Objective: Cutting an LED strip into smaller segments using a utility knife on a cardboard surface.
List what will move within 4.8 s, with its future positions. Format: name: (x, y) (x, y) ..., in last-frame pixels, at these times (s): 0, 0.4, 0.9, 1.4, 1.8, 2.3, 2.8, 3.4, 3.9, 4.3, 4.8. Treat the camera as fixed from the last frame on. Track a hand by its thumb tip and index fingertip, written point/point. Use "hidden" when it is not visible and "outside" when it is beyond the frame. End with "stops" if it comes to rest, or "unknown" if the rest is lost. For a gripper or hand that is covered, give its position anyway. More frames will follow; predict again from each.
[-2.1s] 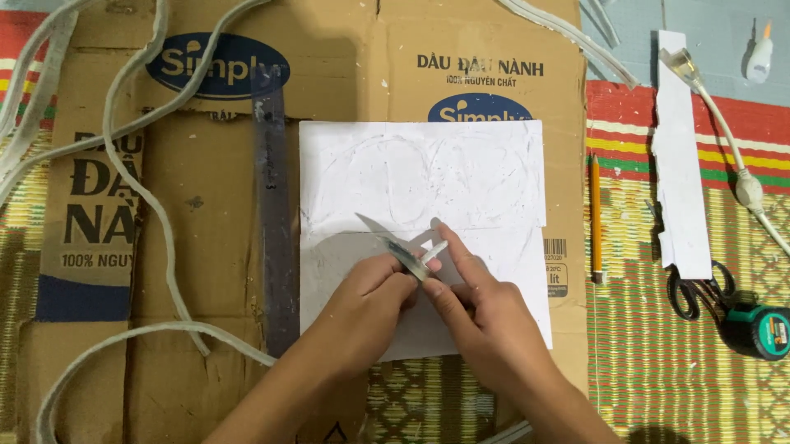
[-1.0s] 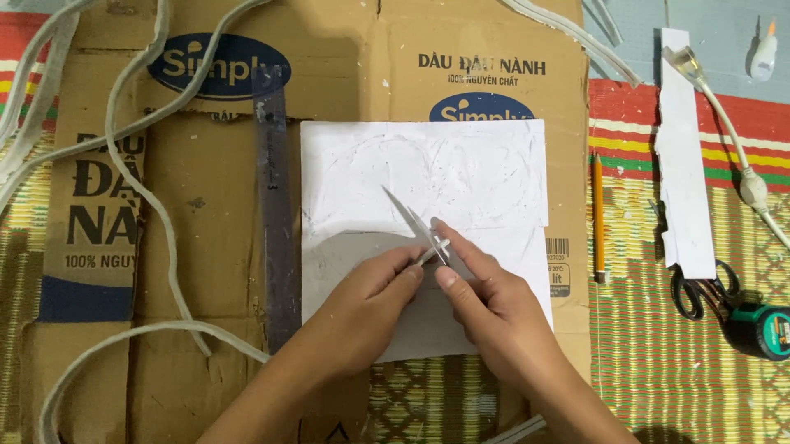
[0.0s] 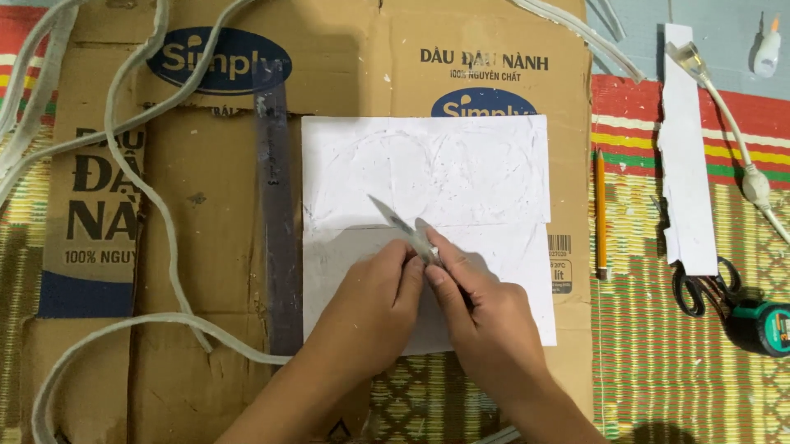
yellow-handled knife: (436, 259) (440, 258) (440, 259) (441, 259) (441, 260) (441, 259) (438, 262) (438, 261) (441, 261) (439, 261) (475, 249)
left hand: (422, 258)/(414, 292) (428, 257)/(423, 294) (428, 254)/(432, 286) (429, 256)/(424, 290) (428, 255)/(432, 292) (428, 259)/(425, 293) (427, 261)/(457, 267) (431, 268)/(452, 284) (432, 271)/(449, 291) (433, 270)/(459, 284) (440, 274)/(442, 306)
right hand: (435, 275)/(428, 226) (439, 271)/(433, 225) (440, 271)/(430, 233) (440, 273)/(430, 232) (439, 273)/(429, 227) (441, 272)/(430, 226) (438, 276)/(430, 227) (437, 275)/(429, 233) (438, 273)/(430, 234) (435, 273)/(424, 240) (474, 246)/(446, 247)

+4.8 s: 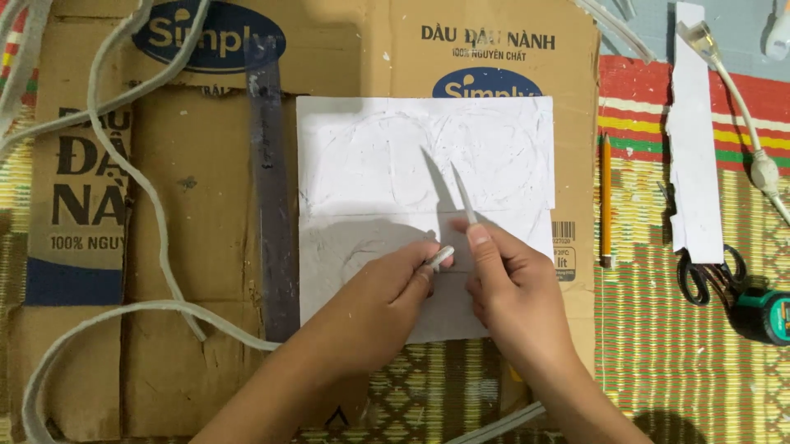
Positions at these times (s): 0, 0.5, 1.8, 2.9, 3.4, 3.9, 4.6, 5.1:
yellow-handled knife: (476, 234) (433, 253) (445, 248) (612, 214) (613, 214) (753, 181) (760, 176) outside
long white LED strip: (118, 311) (120, 310) (120, 318) (82, 292) (63, 307) (11, 339) (7, 355) outside
white square board: (427, 217) (427, 217) (427, 217) (430, 221) (441, 209) (545, 51) (555, 33) (565, 57)
left hand: (441, 260)/(443, 293) (432, 259)/(462, 272) (431, 259)/(453, 266) (353, 191)/(359, 240) (322, 199)/(310, 198) (263, 161)/(227, 183) (271, 196)/(241, 204) (267, 173)/(231, 189)
right hand: (476, 231)/(446, 232) (434, 264)/(424, 217) (439, 260)/(448, 249) (576, 197)/(567, 198) (578, 204)/(575, 193) (701, 152)/(718, 149) (711, 143)/(736, 152) (743, 118)/(763, 141)

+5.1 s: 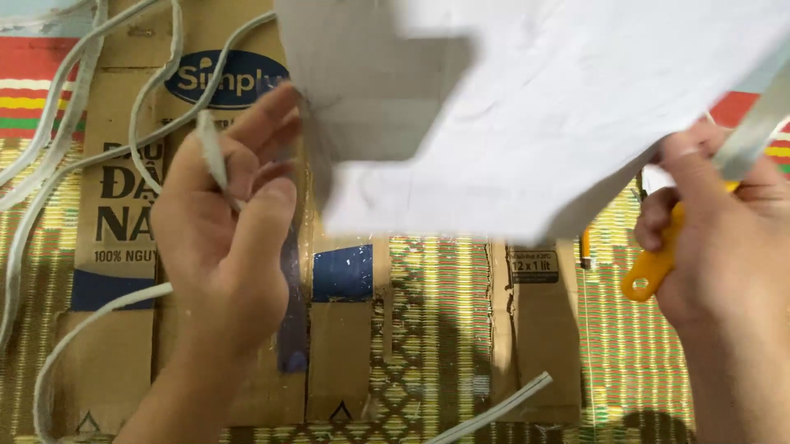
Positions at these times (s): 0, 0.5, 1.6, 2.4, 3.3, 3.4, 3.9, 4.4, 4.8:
yellow-handled knife: (722, 180) (572, 214) (491, 218) (470, 223) (487, 258) (446, 257) (444, 282) (473, 286) (483, 293)
long white LED strip: (94, 317) (103, 298) (134, 344) (150, 300) (140, 317) (139, 316) (142, 316) (142, 324) (145, 323)
white square board: (500, 92) (437, 204) (417, 217) stops
left hand: (274, 187)/(247, 199) (342, 236)/(321, 239) (413, 256)/(397, 273) (392, 258)/(378, 280) (389, 255)/(370, 284) (390, 257)/(374, 277) (392, 256)/(376, 278) (391, 252)/(376, 270) (389, 241)/(380, 243)
right hand: (673, 131)/(689, 150) (568, 215)/(548, 201) (467, 241)/(467, 248) (472, 237)/(473, 242) (480, 258)/(461, 216) (446, 271)/(432, 245) (438, 281)/(449, 286) (464, 281)/(484, 303) (463, 285)/(471, 309)

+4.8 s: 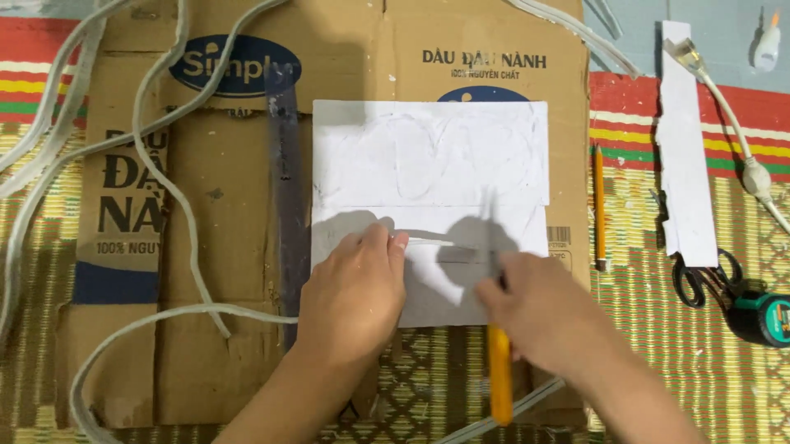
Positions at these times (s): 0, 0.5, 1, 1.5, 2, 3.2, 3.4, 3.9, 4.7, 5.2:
yellow-handled knife: (495, 294) (451, 277) (468, 298) (474, 292) (461, 287) (457, 280) (502, 269) (502, 288) (471, 240) (466, 242)
long white LED strip: (148, 318) (145, 315) (147, 313) (147, 321) (147, 319) (140, 309) (138, 309) (145, 304) (154, 331) (172, 340)
left hand: (400, 238)/(390, 240) (401, 244)/(384, 270) (402, 243)/(383, 273) (415, 257)/(390, 275) (414, 254)/(389, 274) (403, 248)/(378, 279) (400, 249)/(373, 283) (399, 248)/(373, 283) (421, 246)/(415, 271) (438, 241)/(439, 278)
right hand: (475, 285)/(483, 309) (445, 277)/(445, 262) (454, 283)/(464, 308) (465, 280)/(479, 297) (449, 282)/(459, 299) (441, 272)/(454, 288) (491, 252)/(504, 266) (493, 265)/(510, 293) (472, 239)/(457, 262) (450, 249)/(494, 167)

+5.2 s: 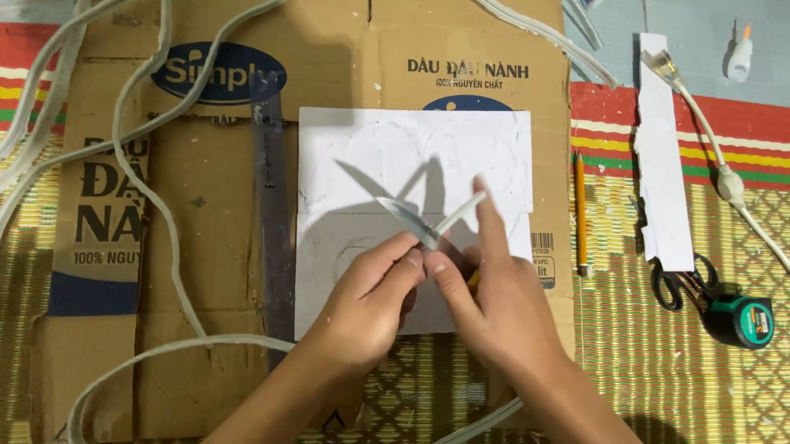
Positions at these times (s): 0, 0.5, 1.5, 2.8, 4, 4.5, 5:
yellow-handled knife: (449, 249) (454, 260) (456, 257) (458, 260) (463, 259) (459, 254) (458, 254)
left hand: (421, 249)/(422, 285) (418, 256)/(453, 245) (419, 257)/(409, 296) (420, 257)/(453, 256) (425, 254)/(417, 296) (423, 250)/(441, 272) (424, 250)/(418, 291)
right hand: (433, 257)/(476, 175) (431, 267)/(487, 153) (434, 262)/(483, 154) (437, 266)/(487, 156) (443, 266)/(487, 159) (439, 265)/(489, 156) (440, 267)/(490, 151)

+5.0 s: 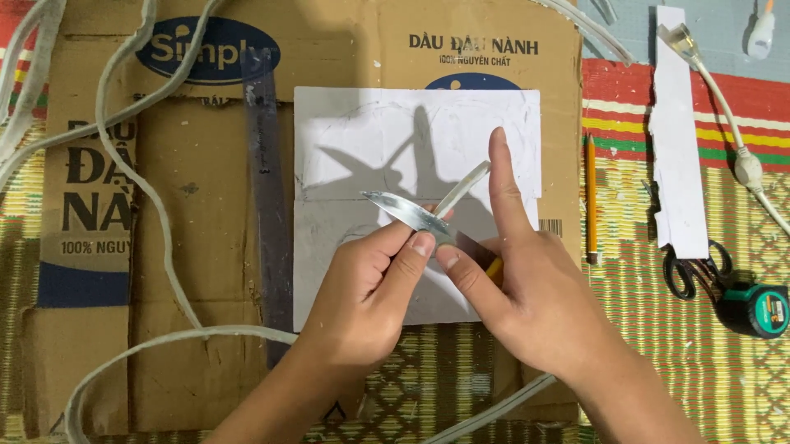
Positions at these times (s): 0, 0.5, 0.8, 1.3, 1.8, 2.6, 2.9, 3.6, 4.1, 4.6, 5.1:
yellow-handled knife: (463, 242) (463, 241) (462, 242) (464, 246) (452, 249) (460, 237) (471, 222) (467, 253) (472, 236) stops
left hand: (427, 237)/(421, 281) (423, 236)/(398, 285) (424, 236)/(394, 281) (422, 232)/(393, 279) (427, 246)/(449, 235) (440, 244)/(467, 209) (431, 252)/(438, 210) (447, 264)/(470, 216) (443, 258)/(475, 214) (446, 259)/(485, 216) (446, 257)/(425, 292)
right hand: (444, 255)/(498, 132) (440, 251)/(495, 137) (441, 251)/(493, 137) (438, 252)/(487, 146) (443, 250)/(491, 144) (442, 242)/(491, 132) (459, 227)/(496, 128) (445, 266)/(492, 132) (455, 247)/(492, 132) (460, 244)/(489, 130) (462, 248)/(490, 127)

